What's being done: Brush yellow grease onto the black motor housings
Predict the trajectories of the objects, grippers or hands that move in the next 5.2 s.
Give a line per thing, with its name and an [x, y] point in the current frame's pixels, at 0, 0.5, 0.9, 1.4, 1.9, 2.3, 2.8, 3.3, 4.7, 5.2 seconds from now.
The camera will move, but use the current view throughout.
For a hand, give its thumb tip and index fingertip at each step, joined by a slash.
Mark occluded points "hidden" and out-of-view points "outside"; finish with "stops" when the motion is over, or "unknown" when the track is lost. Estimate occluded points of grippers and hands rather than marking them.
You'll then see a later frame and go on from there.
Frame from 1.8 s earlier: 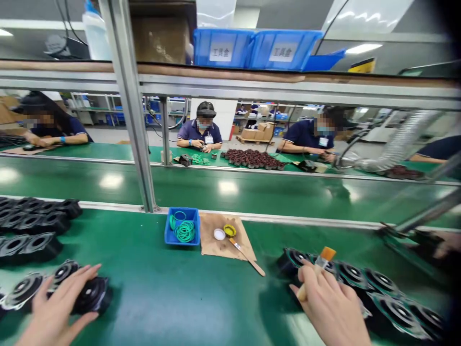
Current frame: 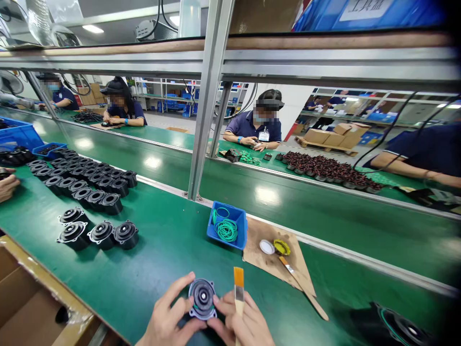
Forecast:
wooden-handled grease brush: [239, 303] [233, 324] [270, 311] [251, 309] [251, 307] [262, 319] [270, 320] outside [351, 316] [387, 296]
black motor housing: [202, 299] [201, 300] [199, 298] [199, 303] [199, 307] [207, 319] [208, 318] [208, 317] [317, 306] [350, 301]
green rubber O-ring: [202, 299] [202, 300] [200, 298] [200, 304] [201, 307] [211, 321] [217, 327] hidden hidden hidden
left hand: [199, 318]/[196, 307] [192, 312]/[191, 298] [201, 318]/[189, 276] [205, 321]/[194, 286] [202, 326]/[194, 287] [215, 328]/[206, 298] [195, 317]/[213, 308] [198, 319]/[213, 304] unknown
right hand: [216, 317]/[215, 319] [219, 335]/outside [266, 311]/[235, 286] [244, 299]/[234, 314] [239, 299]/[236, 328] [251, 315]/[242, 336] [248, 306]/[242, 321] outside [306, 313]/[336, 317] [346, 283]/[381, 298]

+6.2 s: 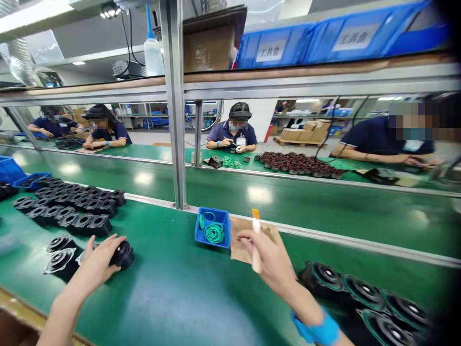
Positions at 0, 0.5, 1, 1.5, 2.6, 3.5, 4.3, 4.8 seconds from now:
wooden-handled grease brush: [256, 240] [216, 197] [216, 203] [210, 271] [223, 329] [248, 282] [235, 295] [238, 302]
black motor housing: [122, 255] [192, 297] [192, 298] [193, 298] [193, 297] [194, 303] [196, 306] [200, 313]
green rubber O-ring: hidden hidden hidden [193, 297] [194, 299] [194, 304] [196, 307] [200, 316]
left hand: [114, 263]/[127, 242] [199, 325]/[185, 276] [192, 317]/[185, 280] [196, 319]/[184, 281] [186, 312]/[189, 304] [206, 323]/[188, 288] [207, 326]/[190, 289] [209, 333]/[195, 296]
right hand: [242, 239]/[237, 238] [209, 212]/[211, 206] [209, 209]/[211, 209] [193, 275]/[190, 279] [211, 326]/[198, 328] [244, 269]/[232, 282] [221, 295]/[222, 315] [223, 299]/[221, 312]

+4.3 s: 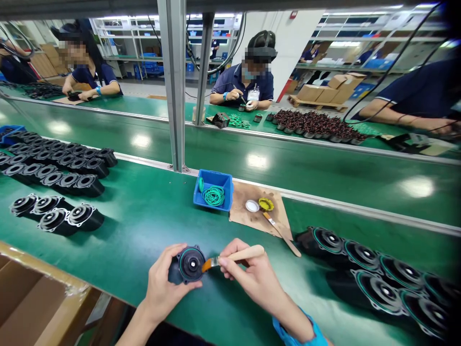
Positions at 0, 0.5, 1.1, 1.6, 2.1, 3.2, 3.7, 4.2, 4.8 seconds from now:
wooden-handled grease brush: [232, 258] [235, 267] [236, 260] [223, 296] [200, 290] [199, 249] [304, 233] [368, 270] outside
black motor housing: [190, 264] [193, 271] [190, 264] [186, 262] [185, 260] [185, 260] [278, 239] [333, 273] [328, 266]
black motor housing: [371, 292] [371, 292] [371, 292] [371, 292] [371, 292] [371, 292] [371, 292] [368, 286] [365, 279]
black motor housing: [425, 315] [425, 315] [425, 315] [425, 315] [425, 315] [425, 315] [425, 315] [425, 315] [428, 306]
left hand: [200, 280]/[185, 249] [202, 286]/[190, 256] [181, 270]/[191, 261] [179, 268]/[189, 255] [184, 264]/[180, 248] [189, 275]/[169, 237] unknown
right hand: [217, 257]/[217, 273] [220, 264]/[216, 273] [219, 255]/[220, 270] [212, 297]/[206, 295] [209, 306]/[206, 311] [181, 292]/[192, 258] [276, 261]/[295, 247] [347, 294]/[352, 278] [410, 315]/outside

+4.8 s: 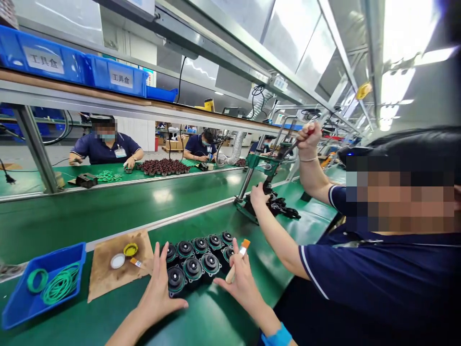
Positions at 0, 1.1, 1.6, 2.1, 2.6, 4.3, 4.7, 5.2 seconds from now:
wooden-handled grease brush: [238, 260] hidden hidden hidden hidden [57, 336] outside outside
left hand: [183, 297]/[166, 245] [221, 265]/[192, 228] unknown

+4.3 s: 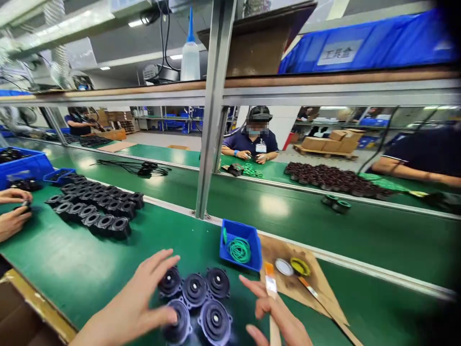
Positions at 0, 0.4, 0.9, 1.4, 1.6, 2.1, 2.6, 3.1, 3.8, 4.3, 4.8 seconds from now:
wooden-handled grease brush: [272, 303] [272, 336] [231, 277] [261, 258] [239, 243] [241, 245] [288, 303] outside outside [357, 344] [364, 325]
black motor housing: [218, 283] [218, 283] [219, 275] [251, 326] [251, 326] [254, 336] [258, 342] [261, 345] [260, 343] [256, 345] outside
black motor housing: [215, 322] [214, 319] [204, 303] [200, 296] stops
black motor housing: [194, 290] [194, 284] [195, 267] [196, 263] stops
black motor housing: [175, 320] [174, 307] [172, 291] [171, 278] stops
black motor housing: [169, 283] [168, 276] [176, 253] stops
green rubber O-ring: hidden hidden hidden hidden hidden hidden [264, 333] [260, 344] outside [255, 345] outside
left hand: [169, 310]/[172, 257] outside/[209, 283] [196, 341]/[211, 272] [205, 306]/[217, 287] [229, 338]/[237, 310] outside/[238, 306] outside/[239, 314] outside/[247, 329] outside outside/[240, 310] outside/[246, 323]
right hand: [253, 325]/[261, 330] outside [229, 294]/[226, 292] [254, 273]/[253, 273] [235, 254]/[237, 252] [234, 253]/[237, 252] [269, 307]/[285, 310] outside outside [340, 333]/[309, 313] [357, 312]/[326, 302]

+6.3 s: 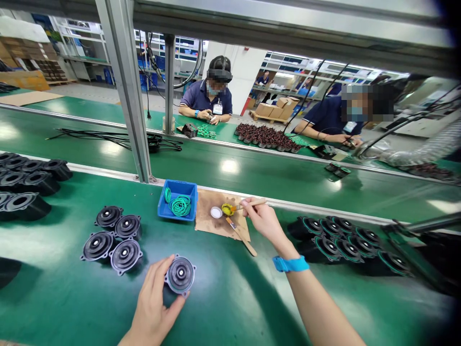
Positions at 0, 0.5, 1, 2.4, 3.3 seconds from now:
wooden-handled grease brush: [247, 206] [241, 215] [254, 210] [250, 219] [218, 254]
right hand: [243, 202]/[245, 215] [238, 216]/[235, 218] [249, 204]/[246, 211] [256, 212]/[242, 216] [215, 244]/[210, 259]

